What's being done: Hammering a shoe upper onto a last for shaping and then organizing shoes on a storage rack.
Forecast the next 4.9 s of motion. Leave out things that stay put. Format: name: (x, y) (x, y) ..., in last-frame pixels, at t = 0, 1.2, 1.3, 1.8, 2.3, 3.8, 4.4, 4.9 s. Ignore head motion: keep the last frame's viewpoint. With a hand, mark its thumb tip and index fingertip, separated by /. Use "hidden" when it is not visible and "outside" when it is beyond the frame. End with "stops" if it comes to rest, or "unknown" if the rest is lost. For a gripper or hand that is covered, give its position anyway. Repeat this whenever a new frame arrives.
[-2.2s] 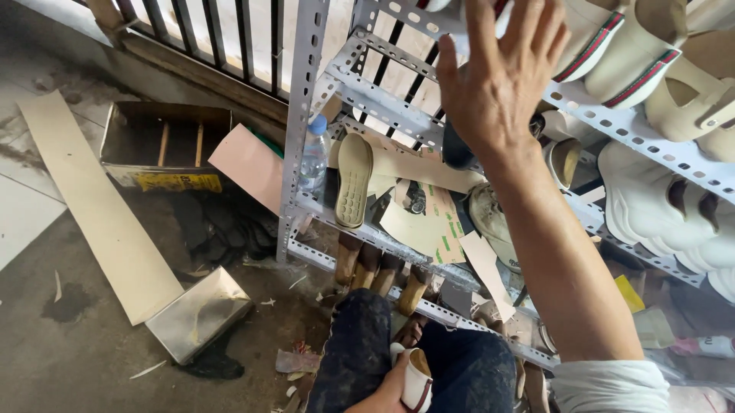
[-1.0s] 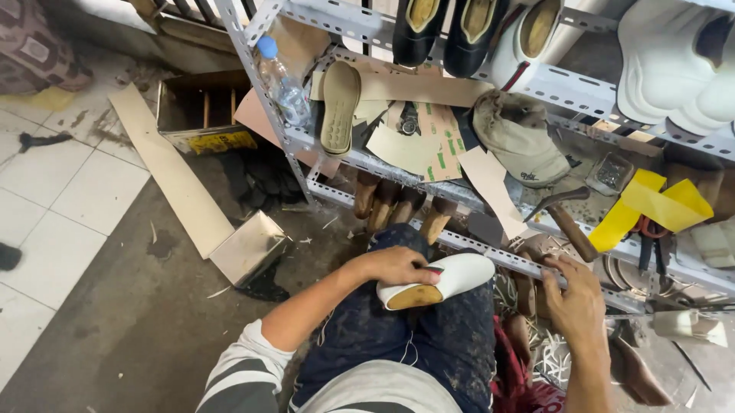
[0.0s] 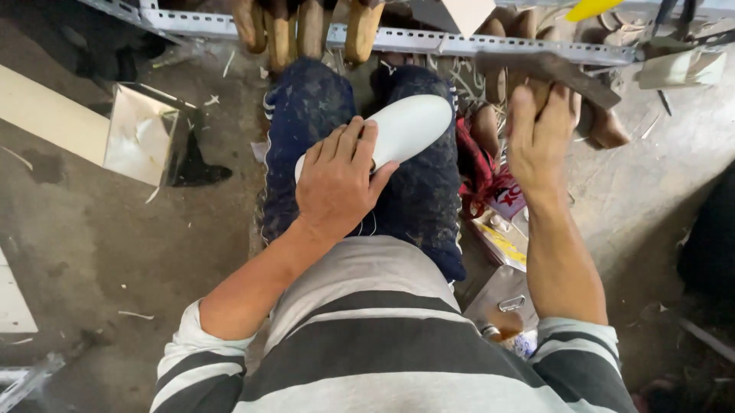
white slip-on shoe with red-green stripe on a wooden last: (379, 139) (380, 151) (384, 153) (385, 150) (380, 148) (391, 152) stops
cobbler's hammer with wooden handle: (544, 80) (471, 136) (498, 125) (478, 95) (462, 174) (456, 146) (441, 197) (465, 171)
left hand: (398, 161)/(371, 124) (401, 172)/(377, 141) (402, 173)/(377, 142) (404, 177)/(377, 143) (395, 161)/(371, 133) (386, 153)/(366, 142) (388, 144)/(364, 140) (392, 155)/(368, 146)
right hand: (515, 94)/(527, 94) (457, 140)/(471, 127) (461, 135)/(478, 120) (448, 116)/(466, 137) (442, 178)/(448, 194) (441, 149)/(436, 164) (436, 193)/(435, 193) (447, 168)/(458, 157)

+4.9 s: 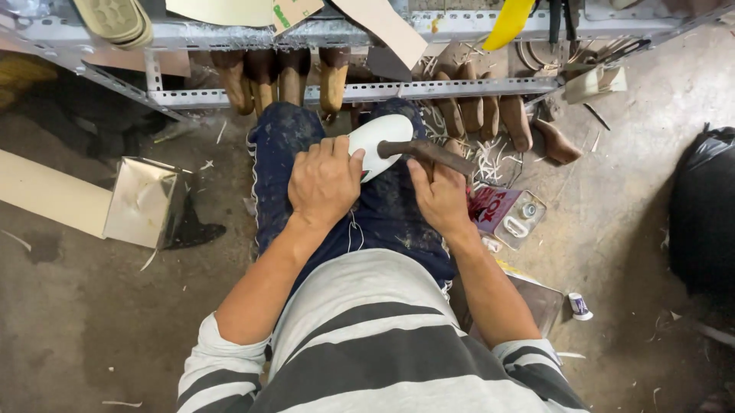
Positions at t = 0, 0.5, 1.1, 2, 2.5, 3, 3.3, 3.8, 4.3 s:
white slip-on shoe with red-green stripe on a wooden last: (362, 153) (359, 154) (351, 157) (352, 155) (348, 145) (351, 146) (350, 144) (342, 157) (345, 162)
cobbler's hammer with wooden handle: (427, 156) (433, 148) (476, 163) (448, 166) (465, 163) (459, 145) (451, 134) (475, 154) (441, 152)
left hand: (365, 153)/(344, 152) (367, 156)/(346, 141) (345, 124)/(335, 145) (345, 114)/(318, 138) (348, 110)/(341, 108) (373, 149)/(376, 126) (374, 147)/(377, 125) (397, 165)/(377, 145) (404, 162)/(374, 141)
right hand: (412, 158)/(421, 151) (418, 154)/(433, 141) (455, 163)/(445, 196) (433, 169)/(444, 144) (449, 165)/(442, 177) (442, 147)/(433, 158) (432, 137)/(427, 166) (462, 156)/(453, 189) (421, 156)/(434, 158)

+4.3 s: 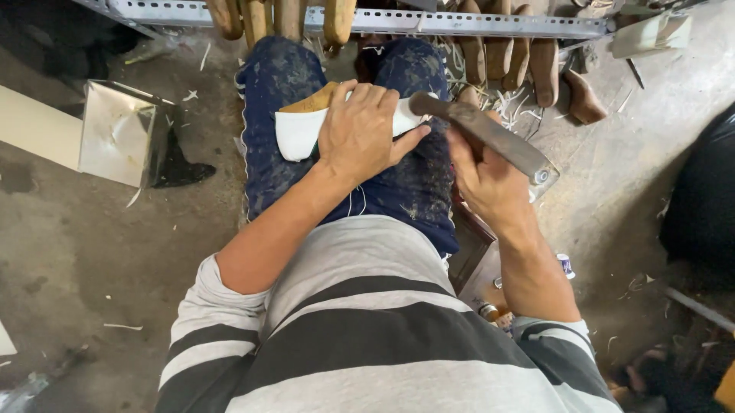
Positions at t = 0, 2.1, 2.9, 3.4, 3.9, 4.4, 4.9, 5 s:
white slip-on shoe with red-green stripe on a wooden last: (356, 123) (375, 149) stops
cobbler's hammer with wooden handle: (480, 133) outside outside outside outside outside outside outside
black wristwatch: hidden hidden (328, 101) (324, 137) outside outside hidden hidden
right hand: (452, 132)/(465, 133) (466, 85)/(476, 54) (463, 145)/(463, 119) (460, 147)/(462, 122) (458, 142)/(458, 119) (460, 135)/(460, 113) (507, 67)/(510, 42) (527, 0)/outside

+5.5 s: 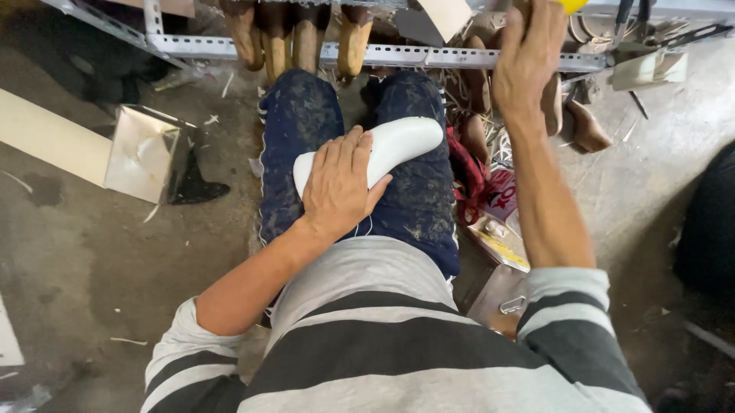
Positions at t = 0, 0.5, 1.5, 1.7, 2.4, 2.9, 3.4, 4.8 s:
white slip-on shoe with red-green stripe on a wooden last: (371, 151) (375, 169) (373, 165) (373, 168) (369, 164) (372, 153) (370, 147) (369, 142)
cobbler's hammer with wooden handle: (523, 9) (505, 146) (447, 131) (428, 131) (436, 118) (444, 150) (441, 180) (433, 182)
left hand: (388, 178)/(368, 137) (385, 176)/(376, 154) (390, 180)/(366, 148) (387, 178)/(370, 150) (388, 175)/(364, 141) (390, 179)/(366, 126) (388, 171)/(366, 127) (386, 173)/(364, 132)
right hand: (517, 21)/outside (464, 158)/(468, 148) (415, 154)/(425, 140) (410, 153)/(432, 159) (408, 140)/(434, 148) (420, 160)/(429, 143) (420, 181)/(435, 160) (416, 187)/(423, 174)

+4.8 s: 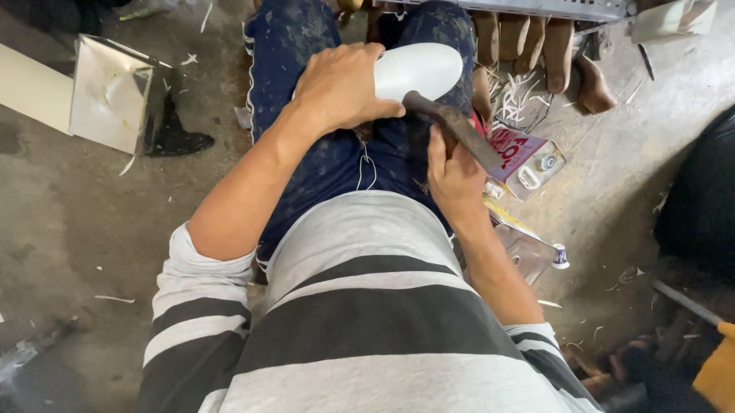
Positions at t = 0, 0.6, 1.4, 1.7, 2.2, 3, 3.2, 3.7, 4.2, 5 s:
white slip-on shoe with red-green stripe on a wooden last: (381, 79) (381, 83) (380, 83) (385, 96) (381, 100) (385, 85) (381, 81) (381, 88) (380, 85) (380, 82)
cobbler's hammer with wooden handle: (452, 126) (478, 52) (508, 75) (502, 93) (475, 61) (496, 123) (463, 99) (463, 94) (453, 138) (477, 105)
left hand: (402, 114)/(378, 65) (400, 118)/(378, 67) (399, 115)/(379, 65) (403, 126)/(381, 62) (400, 125)/(378, 62) (395, 127)/(380, 68) (393, 125)/(375, 71) stops
right hand: (436, 130)/(446, 115) (461, 69)/(470, 82) (489, 77)/(499, 78) (473, 94)/(479, 98) (454, 68)/(465, 75) (468, 126)/(461, 144) (445, 106)/(453, 85) (443, 103)/(452, 109) (439, 143)/(449, 123) (454, 104)/(466, 100)

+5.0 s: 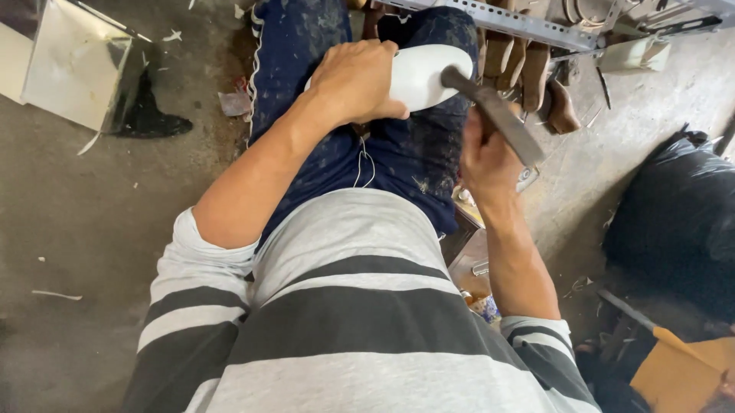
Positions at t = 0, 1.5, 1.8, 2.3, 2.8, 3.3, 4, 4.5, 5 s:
white slip-on shoe with red-green stripe on a wooden last: (394, 80) (397, 88) (398, 87) (392, 85) (374, 69) (387, 87) (365, 87) (358, 88) (358, 91)
cobbler's hammer with wooden handle: (491, 111) (478, 102) (476, 121) outside outside hidden hidden outside outside
left hand: (405, 120)/(389, 65) (397, 102)/(391, 56) (396, 102)/(393, 57) (393, 144)/(392, 129) (351, 51)/(393, 36) (366, 54)/(410, 72) (338, 55)/(386, 71) (356, 48)/(366, 62) (359, 51)/(358, 67)
right hand: (471, 108)/(479, 106) (470, 108)/(463, 127) (467, 120)/(490, 91) (572, 14)/outside outside (435, 130)/(438, 119) (391, 120)/(393, 111) (378, 126)/(379, 128) (375, 121)/(379, 121)

